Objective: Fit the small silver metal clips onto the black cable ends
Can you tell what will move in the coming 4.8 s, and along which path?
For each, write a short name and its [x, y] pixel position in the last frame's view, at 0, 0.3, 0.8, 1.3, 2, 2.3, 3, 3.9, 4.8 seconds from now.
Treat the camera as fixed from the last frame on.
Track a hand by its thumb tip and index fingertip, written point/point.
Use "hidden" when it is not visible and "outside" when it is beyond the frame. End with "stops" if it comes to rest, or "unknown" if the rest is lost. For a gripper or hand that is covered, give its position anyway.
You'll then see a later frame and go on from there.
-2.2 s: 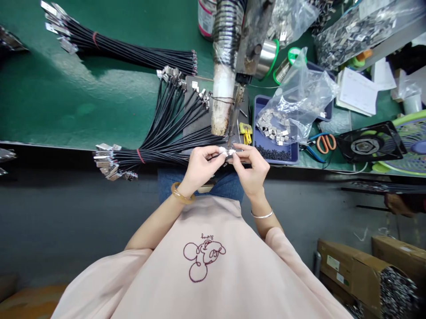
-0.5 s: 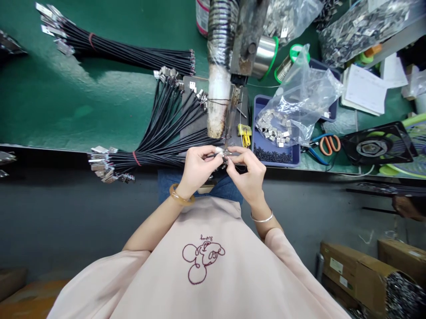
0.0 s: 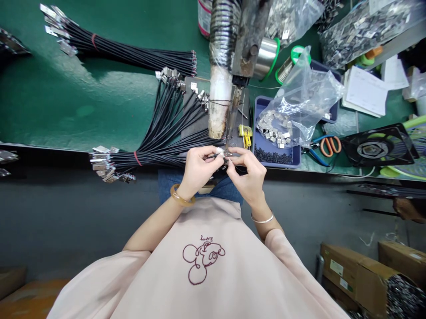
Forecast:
small silver metal clip: [228, 153] [228, 153] [228, 154] [224, 157] [225, 155] [224, 155] [226, 154] [227, 159] [226, 168]
left hand: [223, 156]/[223, 161] [222, 155]/[223, 161] [224, 158]/[224, 161] [224, 159]/[221, 159] [222, 156]/[221, 159] [222, 155]/[220, 157] [221, 155]/[220, 159] [225, 158]/[223, 162] [220, 174]/[219, 176]
right hand: [231, 161]/[230, 168] [230, 158]/[228, 164] [232, 160]/[230, 165] [226, 160]/[227, 165] [229, 158]/[226, 162] [227, 159]/[225, 163] [228, 160]/[225, 163] [230, 163]/[228, 167] [231, 170]/[231, 173]

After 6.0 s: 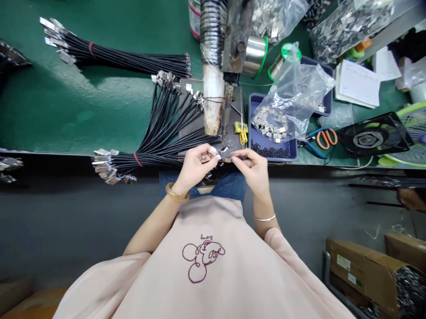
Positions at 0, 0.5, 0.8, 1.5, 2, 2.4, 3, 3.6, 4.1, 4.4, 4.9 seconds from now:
small silver metal clip: [226, 160] [224, 158] [222, 159] [225, 157] [224, 153] [223, 151] [226, 159] hidden hidden hidden hidden
thin silver solder wire: [242, 125] [238, 121] [237, 123] [238, 129] [237, 131] [234, 129] [255, 141] [261, 100] hidden hidden hidden
left hand: [222, 158]/[216, 159] [222, 161]/[216, 161] [221, 162]/[217, 162] [221, 157]/[220, 160] [220, 154]/[220, 158] [220, 151]/[220, 154] [219, 160]/[219, 166] [210, 146]/[213, 144] [215, 161]/[217, 160] [220, 168]/[227, 164] [221, 162]/[223, 164]
right hand: [233, 156]/[232, 156] [227, 153]/[225, 161] [222, 154]/[225, 164] [240, 156]/[237, 150] [228, 155]/[227, 159] [226, 152]/[226, 155] [255, 156]/[254, 157] [279, 142]/[279, 145] [267, 140]/[266, 143] [278, 140]/[277, 143] [268, 142]/[268, 144]

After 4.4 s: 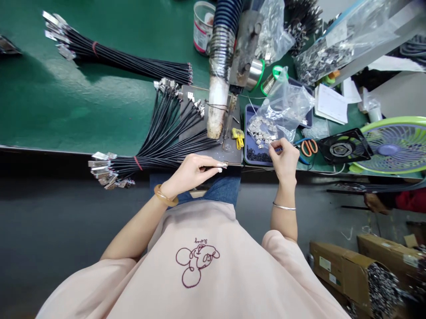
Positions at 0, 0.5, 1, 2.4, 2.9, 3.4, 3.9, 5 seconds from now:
small silver metal clip: hidden [260, 146] [237, 160] [226, 154] stops
left hand: [220, 170]/[226, 167] [221, 164]/[223, 167] [224, 159]/[220, 160] [220, 160]/[219, 162] [221, 154]/[217, 161] stops
right hand: [271, 146]/[270, 149] [262, 148]/[262, 150] [241, 159]/[245, 164] [229, 161]/[228, 163] [227, 160]/[224, 165] [226, 160]/[224, 163] [229, 157]/[228, 160] [229, 160]/[227, 164]

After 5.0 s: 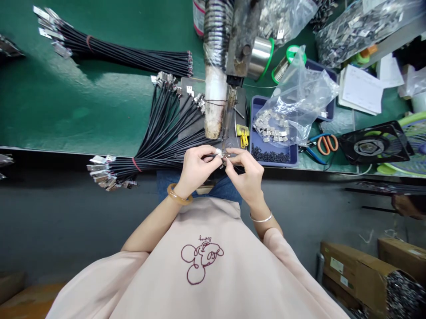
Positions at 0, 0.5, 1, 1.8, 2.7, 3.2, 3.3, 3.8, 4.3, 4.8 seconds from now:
small silver metal clip: [227, 155] [226, 153] [222, 157] [223, 155] [225, 162] [222, 166] [221, 166] [224, 167] [226, 164] [225, 161]
thin silver solder wire: [236, 129] [234, 132] [232, 135] [232, 134] [232, 133] [246, 118] [248, 115] [259, 103] [251, 114] [242, 128]
left hand: [220, 158]/[220, 162] [219, 156]/[219, 162] [221, 159]/[220, 159] [221, 157]/[221, 157] [217, 165]/[220, 164] [214, 170]/[216, 169] [215, 171]/[215, 171] [221, 168]/[217, 171] [219, 162]/[218, 164] [218, 162]/[216, 167]
right hand: [230, 161]/[227, 166] [227, 158]/[227, 161] [225, 159]/[226, 163] [227, 160]/[226, 165] [228, 154]/[232, 159] [223, 167]/[223, 165] [218, 166]/[219, 168] [265, 146]/[265, 151] [265, 146]/[265, 150] [228, 157]/[225, 163]

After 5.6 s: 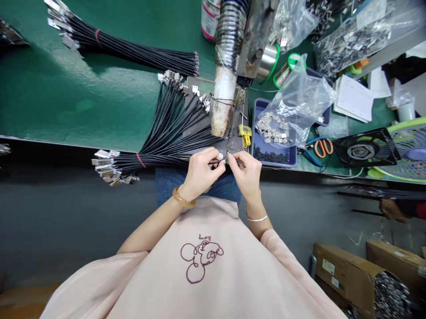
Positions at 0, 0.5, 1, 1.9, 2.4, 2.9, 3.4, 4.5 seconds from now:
thin silver solder wire: [243, 133] [242, 135] [241, 136] [243, 144] [240, 129] [241, 127] [245, 129] [262, 107]
left hand: [221, 161]/[219, 166] [220, 161]/[218, 167] [220, 162]/[218, 168] [225, 160]/[223, 162] [225, 155]/[223, 157] [224, 151]/[223, 156] [226, 156]/[224, 160] [217, 151]/[221, 151]
right hand: [231, 154]/[231, 165] [230, 155]/[231, 166] [228, 155]/[230, 168] [250, 156]/[250, 147] [231, 156]/[232, 159] [232, 154]/[234, 158] [232, 157]/[232, 162] [269, 147]/[272, 150]

